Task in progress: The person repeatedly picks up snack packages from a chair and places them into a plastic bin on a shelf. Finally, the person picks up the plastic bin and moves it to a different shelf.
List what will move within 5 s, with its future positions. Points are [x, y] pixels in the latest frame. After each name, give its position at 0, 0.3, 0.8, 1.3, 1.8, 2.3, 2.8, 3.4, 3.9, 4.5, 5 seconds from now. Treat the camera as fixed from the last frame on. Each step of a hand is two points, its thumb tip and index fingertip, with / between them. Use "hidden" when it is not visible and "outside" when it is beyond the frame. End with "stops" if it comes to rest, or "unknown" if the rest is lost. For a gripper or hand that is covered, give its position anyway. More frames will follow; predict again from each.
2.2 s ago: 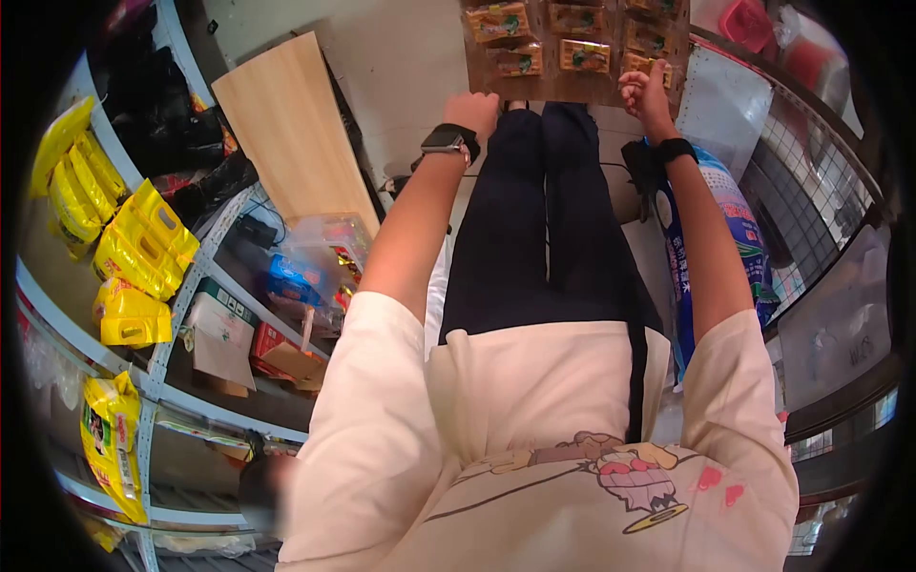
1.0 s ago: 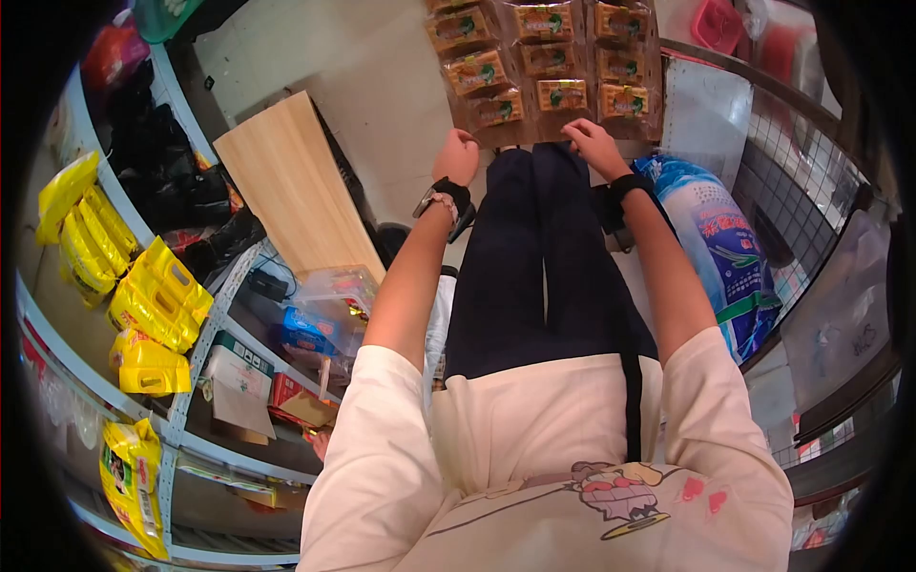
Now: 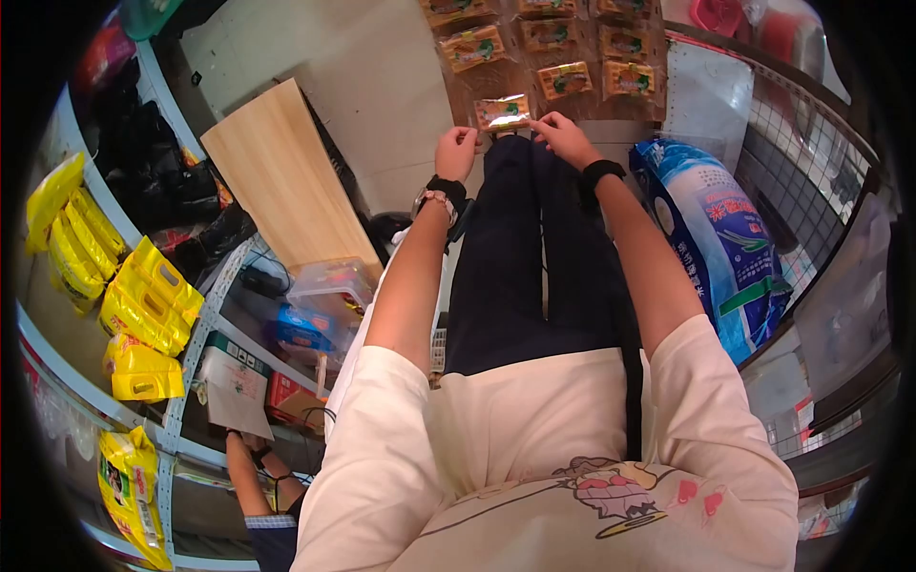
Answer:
orange snack packet: [502, 112] [512, 130] [541, 168] [607, 223] [680, 427] [687, 435] [692, 439] [699, 429] [700, 431] [747, 366] [742, 359]
left hand: [474, 128]/[476, 133] [483, 147]/[481, 154] [513, 181]/[507, 184] [579, 234]/[567, 226] [650, 455]/[645, 448] [670, 467]/[673, 462] [688, 476]/[693, 470] [689, 471]/[693, 465] [688, 479]/[713, 476] [740, 411]/[747, 414] [750, 370]/[758, 365]
right hand: [531, 122]/[538, 128] [537, 127]/[541, 142] [574, 172]/[572, 185] [645, 252]/[639, 253] [698, 475]/[696, 464] [686, 477]/[683, 470] [681, 481]/[678, 476] [685, 484]/[684, 479] [680, 484]/[679, 479] [723, 424]/[727, 418] [707, 465]/[707, 457]

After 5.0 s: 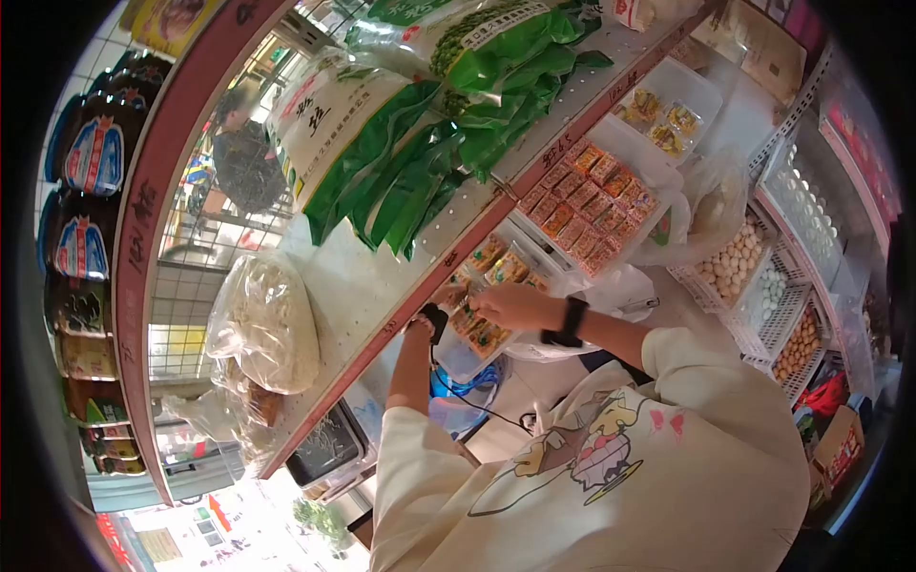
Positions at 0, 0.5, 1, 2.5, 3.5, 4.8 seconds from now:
clear plastic bin: [487, 297] [482, 295] [454, 333] [437, 325] [429, 337] [470, 318]
left hand: [445, 276]/[436, 264] [408, 309]/[402, 302] [416, 370]/[416, 369] [385, 401]/[382, 396] [419, 405]/[417, 399] [503, 342]/[507, 339]
right hand: [485, 316]/[487, 309] [514, 346]/[521, 349] [511, 326]/[522, 340] [514, 296]/[509, 304] [473, 292]/[484, 292] [533, 326]/[541, 311]

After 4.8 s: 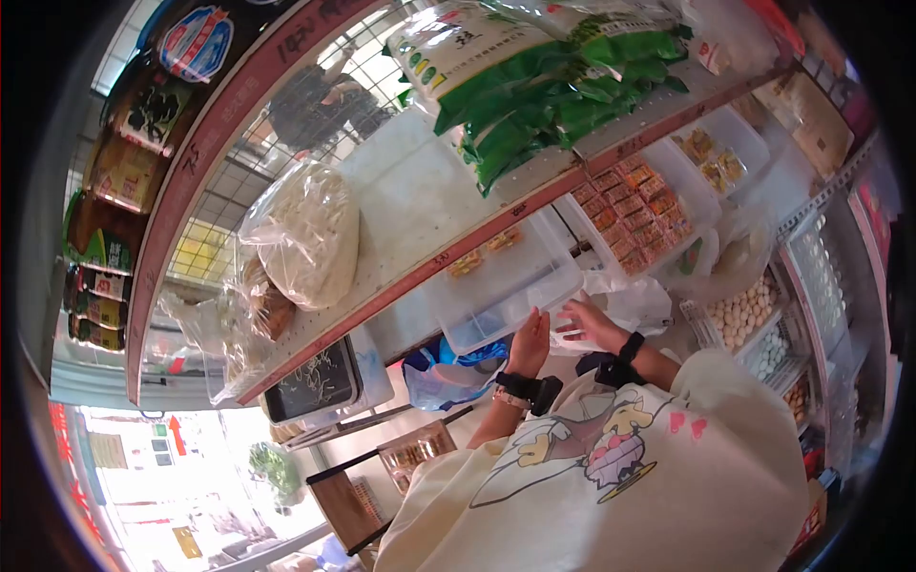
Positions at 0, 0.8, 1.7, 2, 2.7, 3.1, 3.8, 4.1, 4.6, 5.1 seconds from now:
orange snack packet: hidden hidden hidden hidden [438, 503] [438, 503] [442, 504] [447, 500] [416, 514] [404, 483]
clear plastic bin: [504, 286] [506, 264] stops
left hand: [532, 314]/[536, 313] [501, 337]/[500, 335] [453, 418]/[475, 393] [431, 472]/[440, 451] [486, 526]/[484, 531] [483, 510]/[487, 509] [446, 506]/[448, 508] [455, 503]/[455, 503] [434, 520]/[427, 519] [405, 502]/[396, 493]
right hand: [563, 306]/[570, 298] [574, 294]/[569, 303] [479, 418]/[493, 414] [452, 468]/[465, 459] [469, 468]/[470, 461] [436, 490]/[437, 484] [441, 497]/[441, 487] [441, 491]/[447, 482] [414, 505]/[422, 504] [414, 474]/[419, 471]

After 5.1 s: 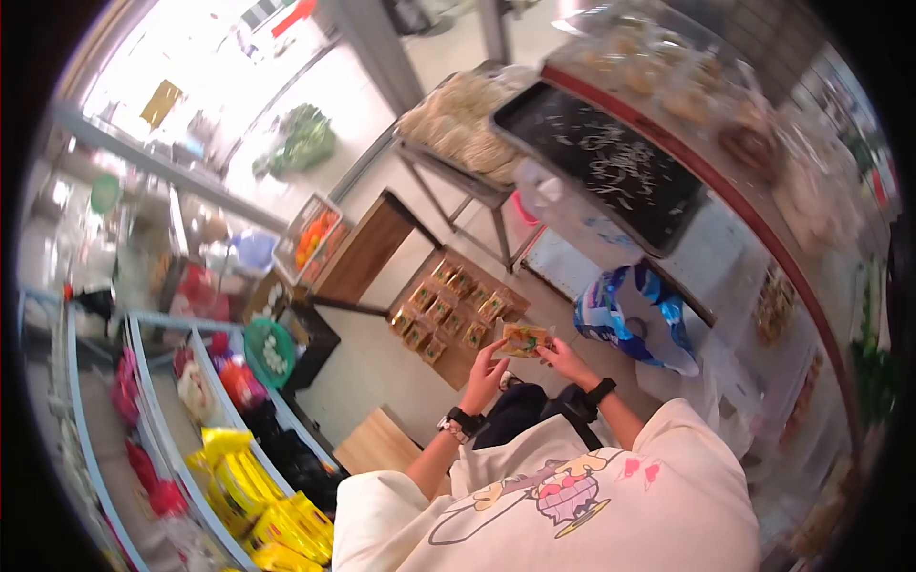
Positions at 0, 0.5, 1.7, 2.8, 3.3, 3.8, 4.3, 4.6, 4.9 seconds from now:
orange snack packet: [524, 342] [659, 389] [764, 340] hidden hidden hidden hidden hidden hidden
left hand: [508, 361]/[504, 341] [636, 402]/[639, 391] [756, 321]/[746, 332] [648, 407]/[651, 401] [542, 428]/[535, 422] [517, 423]/[515, 414] [531, 403]/[526, 382] [518, 410]/[528, 389] [493, 391]/[499, 373]
right hand: [538, 346]/[535, 344] [663, 402]/[668, 394] [779, 355]/[768, 352] [641, 398]/[630, 396] [519, 427]/[506, 422] [503, 427]/[471, 433] [526, 421]/[508, 432] [517, 424]/[500, 430] [501, 403]/[483, 410]

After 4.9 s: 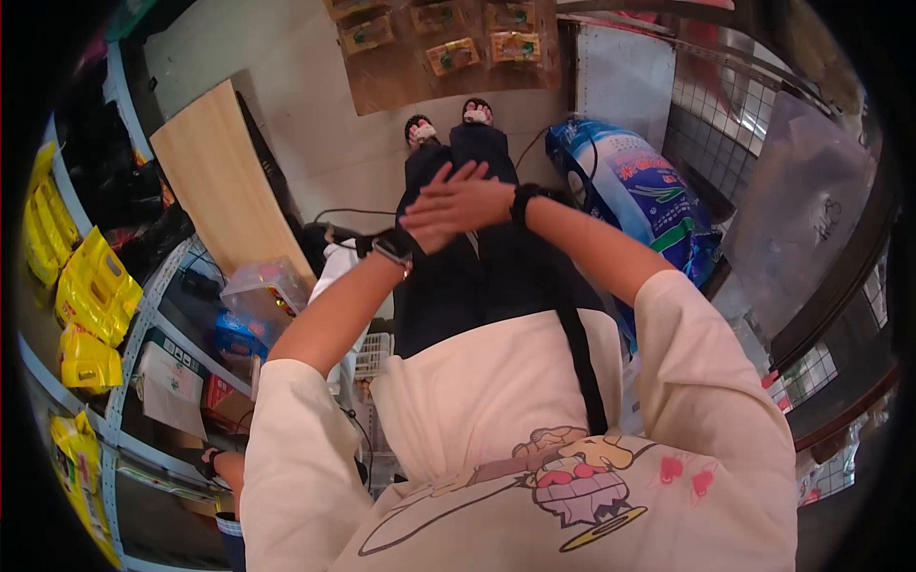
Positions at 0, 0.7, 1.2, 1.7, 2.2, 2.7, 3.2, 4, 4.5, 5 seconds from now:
left hand: [428, 182]/[458, 161] [417, 231]/[410, 199] [396, 213]/[388, 188] [400, 223]/[399, 198] [398, 180]/[397, 133] [399, 155]/[394, 106] [402, 149]/[394, 105] [402, 152]/[395, 106] [433, 201]/[423, 178] [424, 198]/[418, 191]
right hand: [435, 228]/[400, 229] [519, 164]/[506, 141] [589, 202]/[595, 178] [548, 180]/[551, 170] [508, 147]/[504, 110] [485, 126]/[484, 84] [491, 130]/[486, 82] [493, 132]/[486, 84] [497, 124]/[486, 85] [499, 127]/[486, 84]

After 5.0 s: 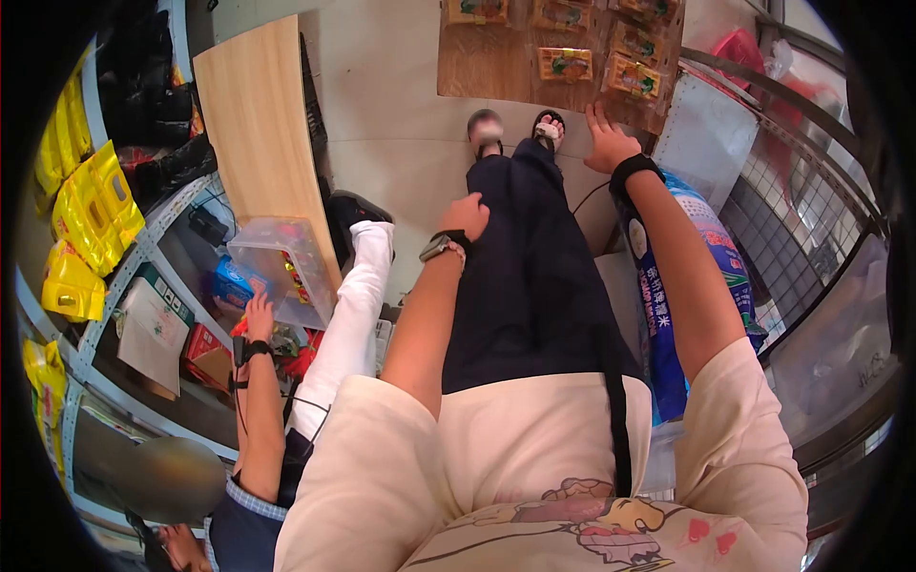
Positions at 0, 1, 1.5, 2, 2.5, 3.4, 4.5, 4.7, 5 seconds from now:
orange snack packet: [564, 64] [564, 64] [564, 64] [564, 64] [564, 64] [566, 68] [505, 206] [534, 244] [661, 429]
left hand: [485, 208]/[478, 196] [497, 218]/[493, 209] [494, 220]/[490, 211] [490, 212]/[486, 203] [492, 198]/[490, 190] [494, 181]/[493, 175] [498, 191]/[503, 198] [529, 245]/[529, 242] [682, 507]/[674, 462]
right hand: [590, 157]/[589, 106] [591, 152]/[589, 106] [592, 152]/[589, 106] [590, 160]/[589, 105] [583, 152]/[588, 107] [545, 105]/[537, 58] [547, 204]/[546, 196] [601, 247]/[583, 242] [698, 492]/[690, 465]

